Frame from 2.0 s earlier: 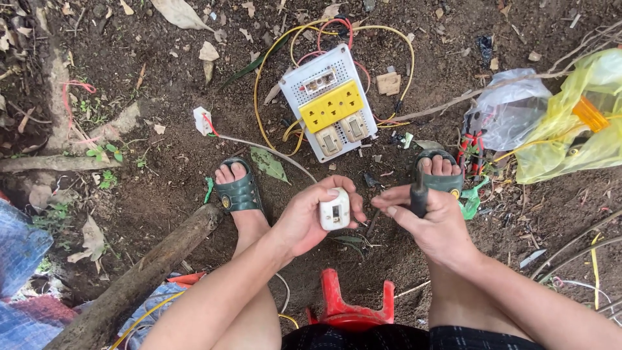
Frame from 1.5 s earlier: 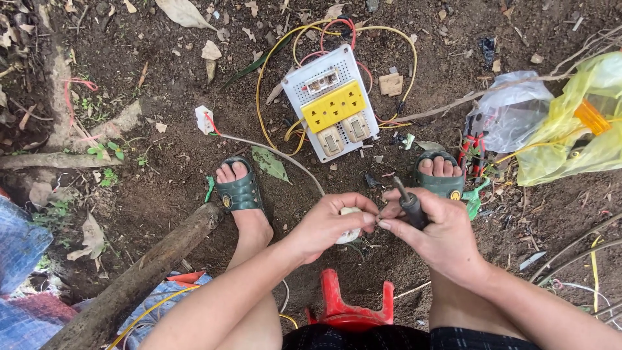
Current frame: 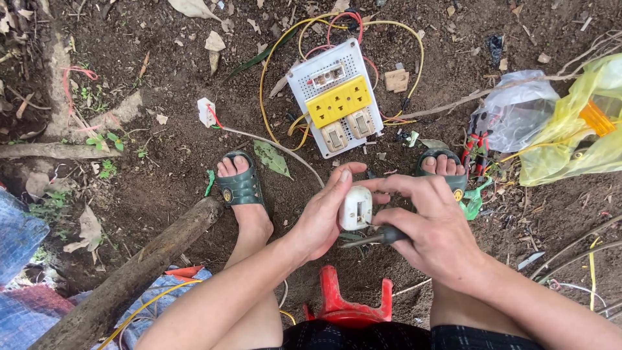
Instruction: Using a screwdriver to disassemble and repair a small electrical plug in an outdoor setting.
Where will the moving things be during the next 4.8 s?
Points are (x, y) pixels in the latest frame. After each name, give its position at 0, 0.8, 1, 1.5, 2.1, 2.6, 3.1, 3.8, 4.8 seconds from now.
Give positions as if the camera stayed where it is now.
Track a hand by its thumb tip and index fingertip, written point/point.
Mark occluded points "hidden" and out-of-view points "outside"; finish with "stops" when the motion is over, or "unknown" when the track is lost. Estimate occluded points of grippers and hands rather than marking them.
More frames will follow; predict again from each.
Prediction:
white plastic plug: (356, 208) (352, 209) (352, 208) (353, 203) (352, 210) (346, 194) (345, 192) (346, 193) (350, 189)
black-handled screwdriver: (381, 236) (351, 236) (351, 234) (350, 229) (363, 192) (408, 216) (375, 220) (372, 220) (381, 218)
left hand: (348, 171)/(371, 168) (344, 173)/(360, 171) (342, 174)/(360, 171) (340, 168)/(361, 168) (346, 173)/(367, 180) (341, 167)/(357, 172) (343, 176)/(351, 163) (342, 176)/(350, 165) (341, 173)/(360, 168)
right hand: (377, 224)/(376, 223) (368, 222)/(365, 214) (370, 226)/(365, 216) (360, 221)/(359, 216) (359, 210)/(361, 203) (412, 235)/(407, 197) (384, 238)/(380, 209) (404, 254)/(381, 216) (394, 248)/(388, 230)

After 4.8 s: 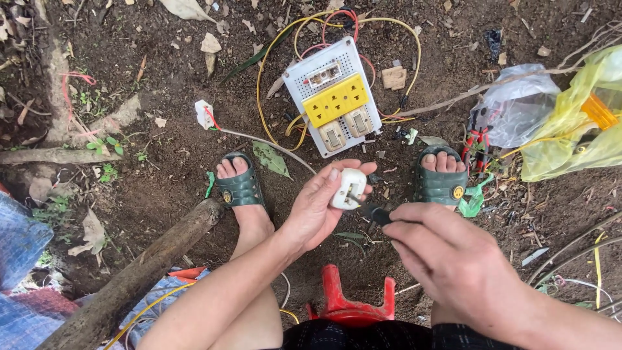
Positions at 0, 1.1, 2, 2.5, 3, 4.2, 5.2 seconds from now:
white plastic plug: (349, 189) (365, 205) (366, 203) (366, 202) (367, 203) (369, 206) (371, 206)
black-handled screwdriver: (380, 217) (386, 229) (397, 226) (395, 227) (403, 227) stops
left hand: (339, 172)/(359, 167) (367, 226)/(381, 180) (369, 225)/(382, 179) (371, 226)/(382, 179) (371, 226)/(383, 179) (372, 229)/(385, 182) (375, 230)/(387, 183)
right hand: (393, 248)/(387, 230) (378, 249)/(378, 231) (393, 245)/(395, 225) (396, 250)/(396, 231) (404, 247)/(404, 229) (400, 247)/(400, 229) (405, 246)/(408, 232)

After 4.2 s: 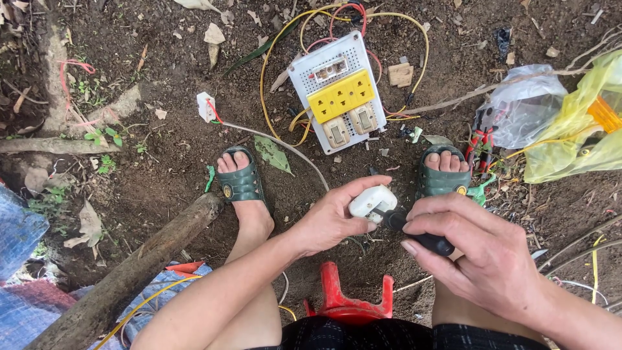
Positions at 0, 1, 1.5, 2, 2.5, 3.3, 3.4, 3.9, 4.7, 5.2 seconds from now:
black-handled screwdriver: (407, 228) (411, 228) (412, 230) (413, 233) (417, 232) (420, 235) (420, 237) (418, 237) (421, 242) (417, 237)
left hand: (376, 228)/(390, 180) (379, 229)/(392, 182) (379, 231)/(393, 184) (380, 233)/(396, 187) stops
right hand: (406, 247)/(407, 229) (412, 246)/(415, 232) (412, 249)/(415, 234) (410, 251)/(412, 234) (418, 248)/(419, 232) (418, 252)/(423, 237) (421, 255)/(422, 238) (417, 254)/(421, 239) (424, 267)/(428, 249) (419, 256)/(422, 243)

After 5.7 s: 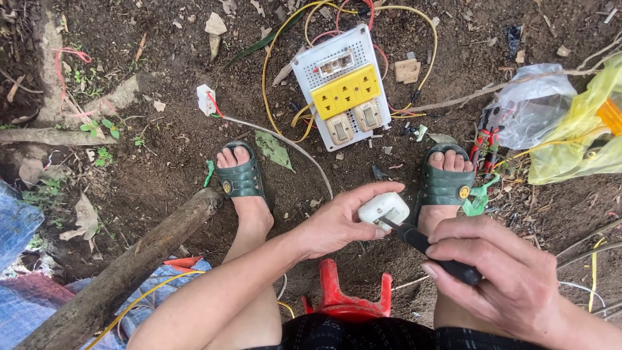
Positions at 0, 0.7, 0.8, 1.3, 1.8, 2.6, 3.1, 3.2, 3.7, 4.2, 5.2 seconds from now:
black-handled screwdriver: (425, 246) (429, 243) (428, 243) (432, 245) (429, 244) (431, 245) (429, 246) (429, 246) (457, 252) (425, 244) (428, 243)
right hand: (427, 271)/(433, 253) (430, 265)/(438, 250) (429, 267)/(434, 251) (436, 271)/(438, 254) (430, 269)/(433, 253) (433, 272)/(435, 255) (429, 270)/(434, 256) (430, 273)/(434, 256) (461, 278)/(474, 258) (428, 271)/(432, 257) (433, 269)/(436, 256)

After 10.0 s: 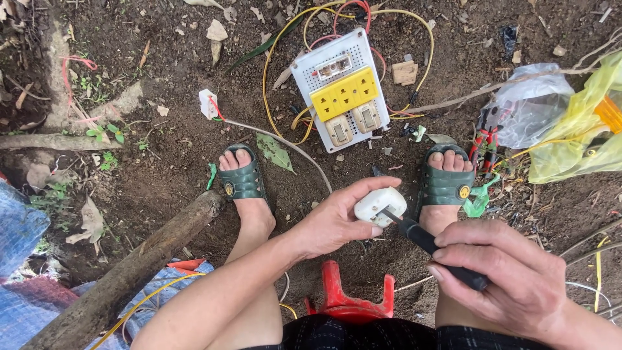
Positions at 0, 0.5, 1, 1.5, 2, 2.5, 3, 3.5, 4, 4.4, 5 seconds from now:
white plastic plug: (380, 207) (376, 203) (367, 194) (385, 223) (385, 223) (390, 227) stops
black-handled screwdriver: (430, 245) (441, 251) (541, 243) (492, 279) (457, 293) (448, 281) (445, 279) stops
left hand: (382, 235)/(397, 183) (380, 231)/(394, 176) (377, 226)/(371, 172) (393, 256)/(409, 190) (395, 259)/(397, 203) (400, 262)/(409, 201) stops
right hand: (432, 270)/(439, 256) (447, 290)/(465, 277) (572, 280)/(605, 246) (506, 317)/(521, 291) (439, 311)/(468, 311) (433, 306)/(456, 290) (428, 301)/(448, 287) (426, 299)/(446, 286) (419, 294)/(438, 281) (428, 297)/(448, 284) (422, 295)/(438, 281)

